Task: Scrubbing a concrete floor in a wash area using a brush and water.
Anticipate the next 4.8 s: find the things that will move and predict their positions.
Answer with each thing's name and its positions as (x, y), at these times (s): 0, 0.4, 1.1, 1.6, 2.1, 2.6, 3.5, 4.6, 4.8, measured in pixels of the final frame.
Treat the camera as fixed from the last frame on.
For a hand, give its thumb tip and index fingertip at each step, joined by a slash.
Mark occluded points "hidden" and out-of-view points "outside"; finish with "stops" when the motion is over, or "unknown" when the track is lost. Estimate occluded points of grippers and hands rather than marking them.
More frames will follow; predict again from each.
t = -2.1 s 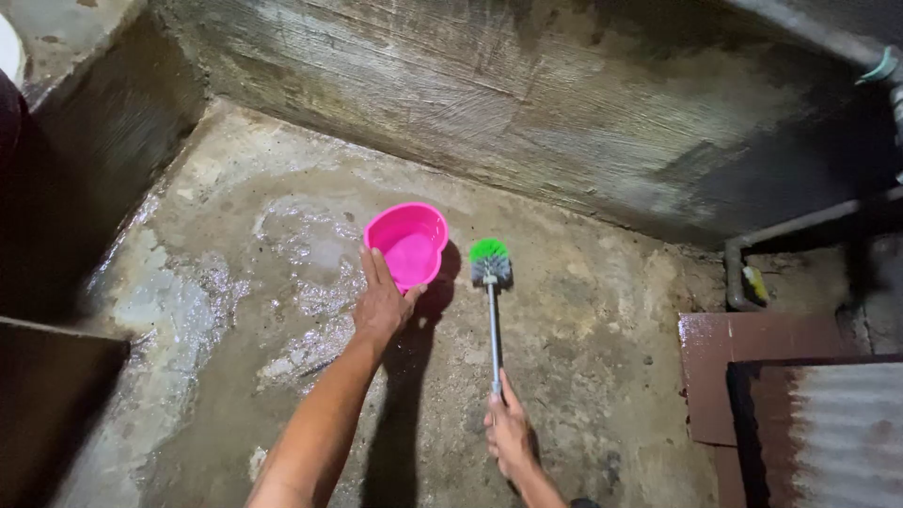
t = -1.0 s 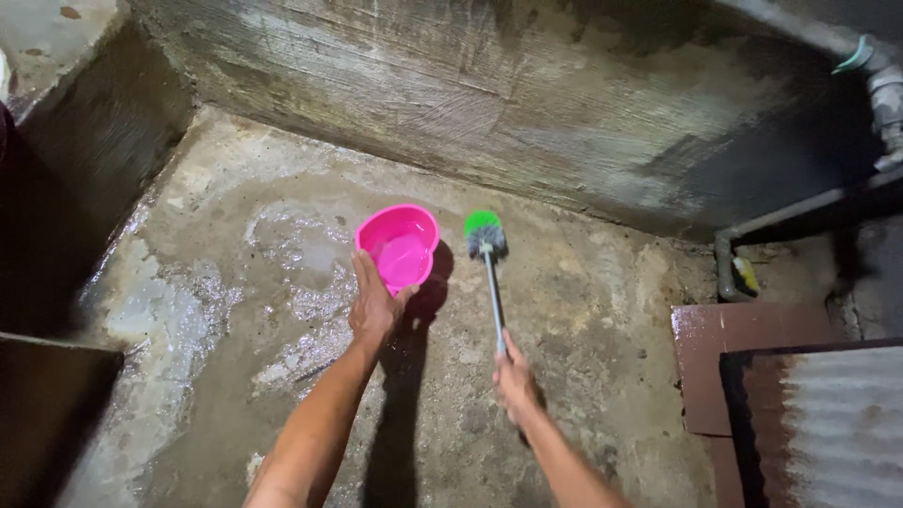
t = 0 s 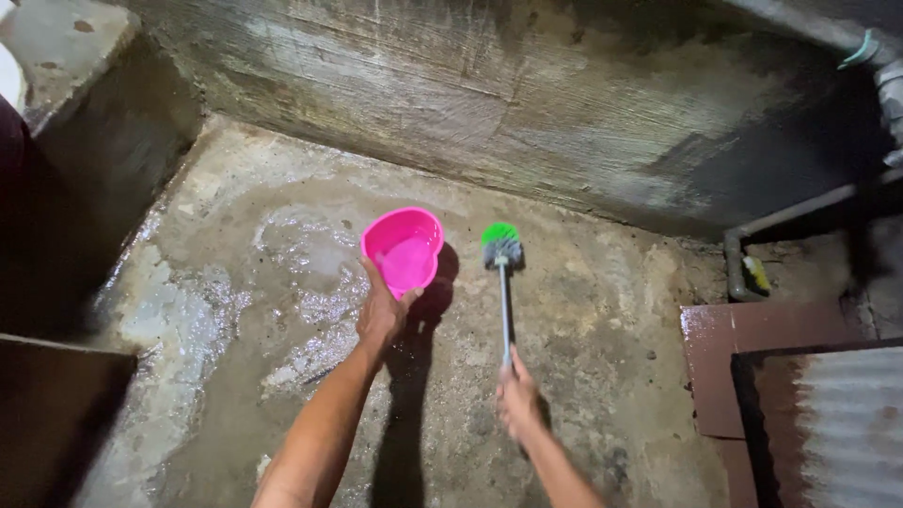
green and grey scrub brush: (505, 299) (501, 318) (501, 329) (500, 307) (505, 272) (506, 281) (504, 307) (511, 276) (507, 319)
right hand: (507, 365)/(515, 346) (502, 395)/(513, 373) (500, 411)/(511, 387) (503, 378)/(511, 358) (507, 334)/(516, 320) (506, 343)/(511, 325) (502, 379)/(512, 359) (510, 333)/(517, 320) (502, 391)/(514, 372)

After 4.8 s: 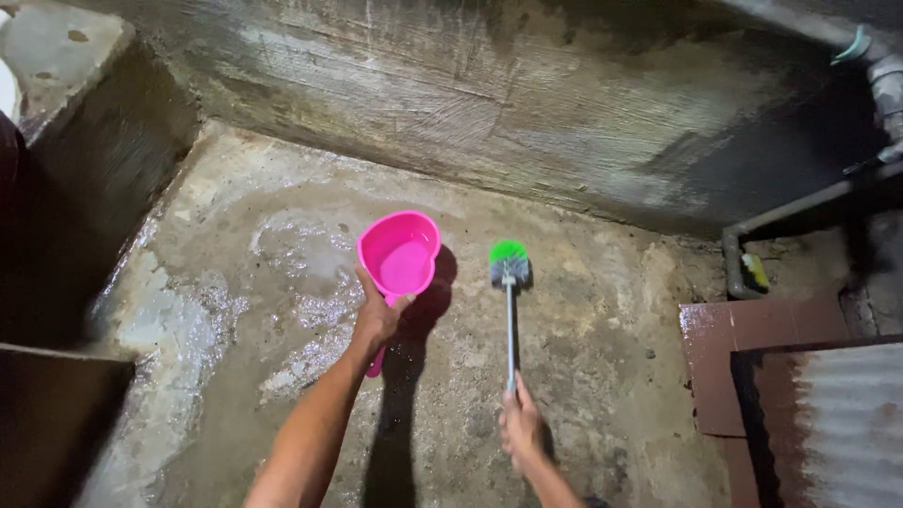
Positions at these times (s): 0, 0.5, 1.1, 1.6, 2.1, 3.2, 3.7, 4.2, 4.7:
green and grey scrub brush: (511, 319) (515, 285) (510, 284) (513, 274) (506, 293) (503, 323) (501, 315) (501, 279) (499, 273)
right hand: (508, 392)/(519, 373) (518, 350)/(523, 331) (513, 352)/(520, 332) (514, 335)/(521, 315) (506, 356)/(508, 338) (505, 409)/(512, 376) (502, 392)/(512, 369) (505, 344)/(510, 321) (501, 340)/(509, 322)

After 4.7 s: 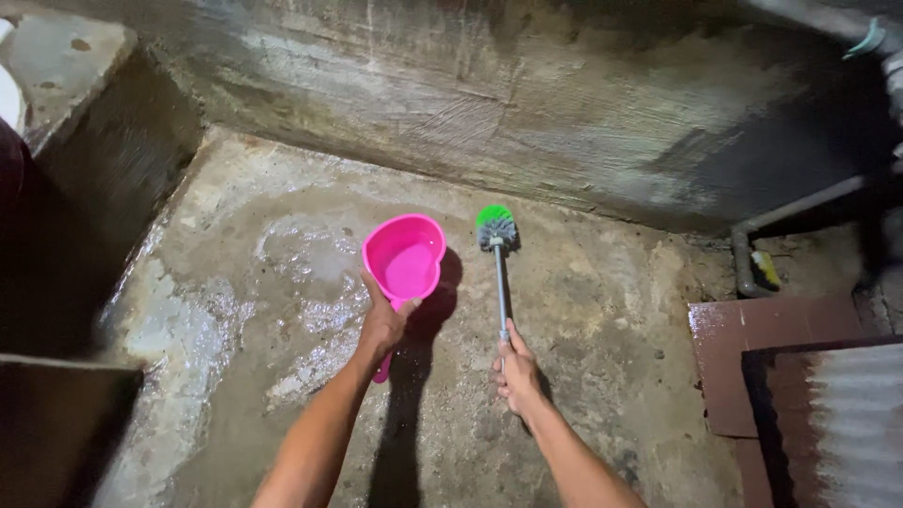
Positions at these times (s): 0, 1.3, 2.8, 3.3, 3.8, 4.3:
green and grey scrub brush: (501, 277) (498, 276) (498, 325) (500, 293) (502, 274) (497, 292)
left hand: (420, 295)/(365, 271) (411, 294)/(356, 273) (397, 277)/(367, 267) (418, 295)/(357, 267) stops
right hand: (503, 344)/(511, 325) (504, 340)/(511, 322) (498, 403)/(510, 379) (504, 363)/(513, 339) (505, 335)/(514, 318) (500, 358)/(509, 338)

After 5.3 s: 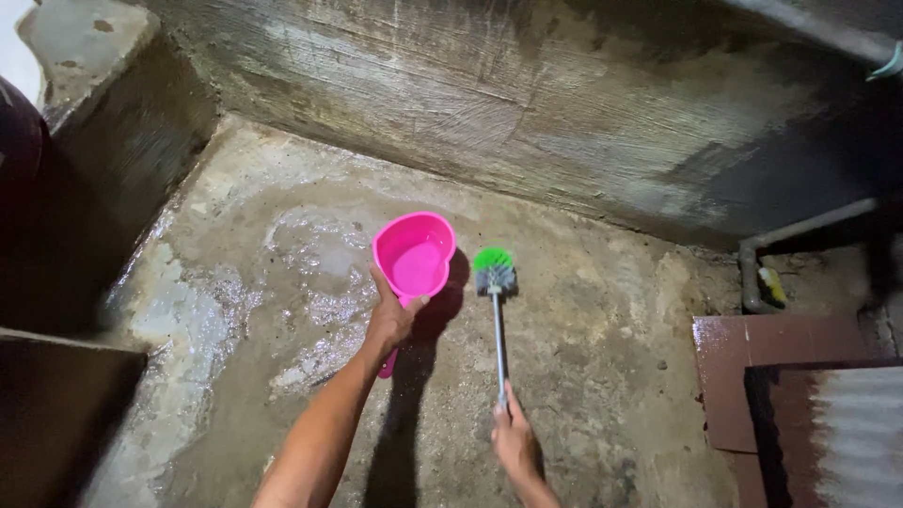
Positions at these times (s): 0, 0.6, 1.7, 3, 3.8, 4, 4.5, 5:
green and grey scrub brush: (498, 326) (510, 320) (507, 274) (506, 274) (503, 311) (501, 316) (499, 323) (499, 295)
right hand: (501, 405)/(511, 381) (512, 394)/(521, 375) (505, 338)/(515, 318) (505, 338)/(514, 319) (504, 381)/(515, 361) (499, 389)/(509, 368) (498, 402)/(509, 379) (501, 368)/(511, 345)

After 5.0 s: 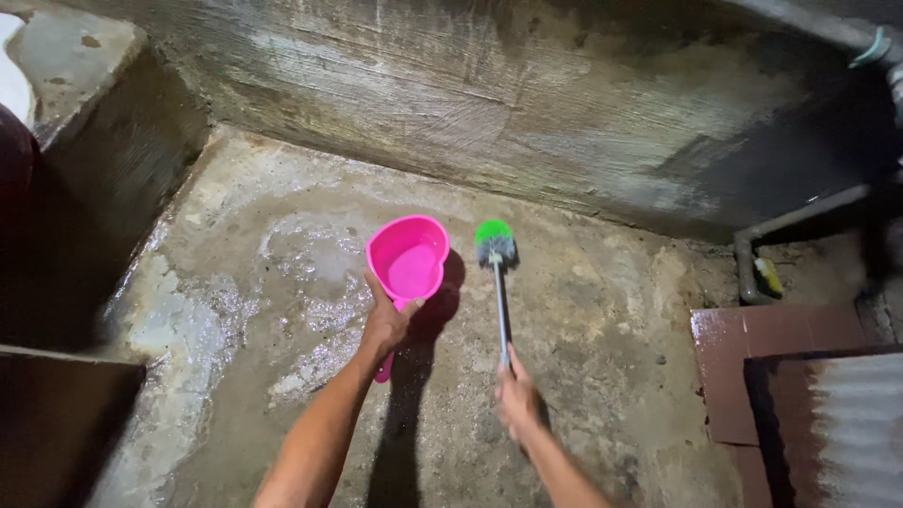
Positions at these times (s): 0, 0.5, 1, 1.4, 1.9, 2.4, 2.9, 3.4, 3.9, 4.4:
pink heart-shaped water dipper: (408, 258) (410, 254) (418, 248) (426, 228) (410, 231) (410, 262) stops
green and grey scrub brush: (499, 295) (505, 272) (503, 291) (500, 304) (493, 323) (502, 292) (509, 276) (502, 298) (498, 321) (495, 306)
left hand: (421, 301)/(361, 269) (417, 294)/(368, 269) (420, 286)/(393, 249) (416, 231)/(441, 276) (420, 265)/(391, 241) (420, 304)/(388, 279) (419, 300)/(369, 277) stops
right hand: (503, 368)/(513, 345) (510, 335)/(516, 316) (511, 360)/(518, 340) (505, 381)/(515, 357) (499, 402)/(503, 379) (508, 359)/(517, 340) (509, 339)/(518, 322) (507, 367)/(517, 348) (500, 400)/(511, 378) (498, 380)/(508, 358)

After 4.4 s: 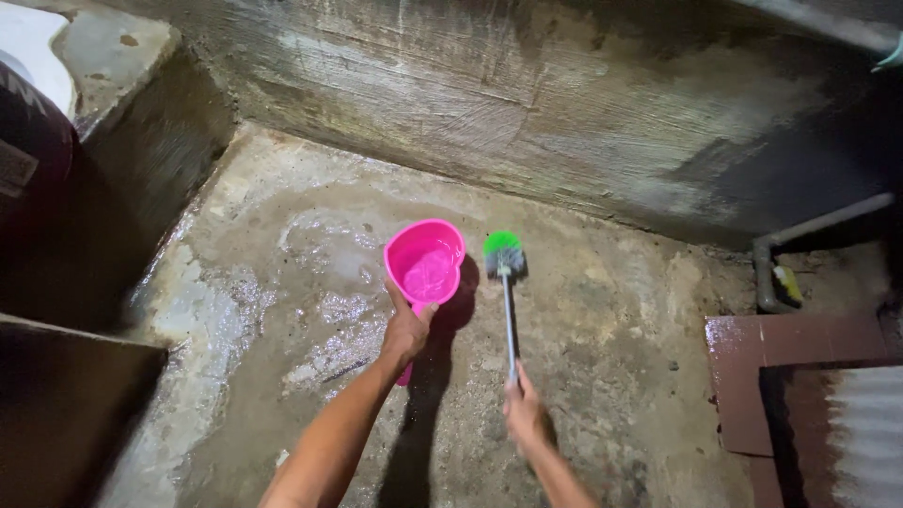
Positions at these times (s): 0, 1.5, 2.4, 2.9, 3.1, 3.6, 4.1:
green and grey scrub brush: (509, 308) (510, 299) (513, 273) (515, 270) (510, 292) (518, 269) (522, 285)
left hand: (433, 304)/(381, 278) (433, 304)/(379, 278) (430, 298)/(378, 279) (446, 305)/(392, 280) (433, 306)/(380, 282) (432, 302)/(381, 280) (448, 311)/(400, 289)
right hand: (511, 381)/(522, 360) (512, 367)/(523, 350) (515, 336)/(524, 320) (520, 335)/(526, 320) (515, 362)/(523, 343) (521, 331)/(530, 313) (524, 352)/(527, 340)

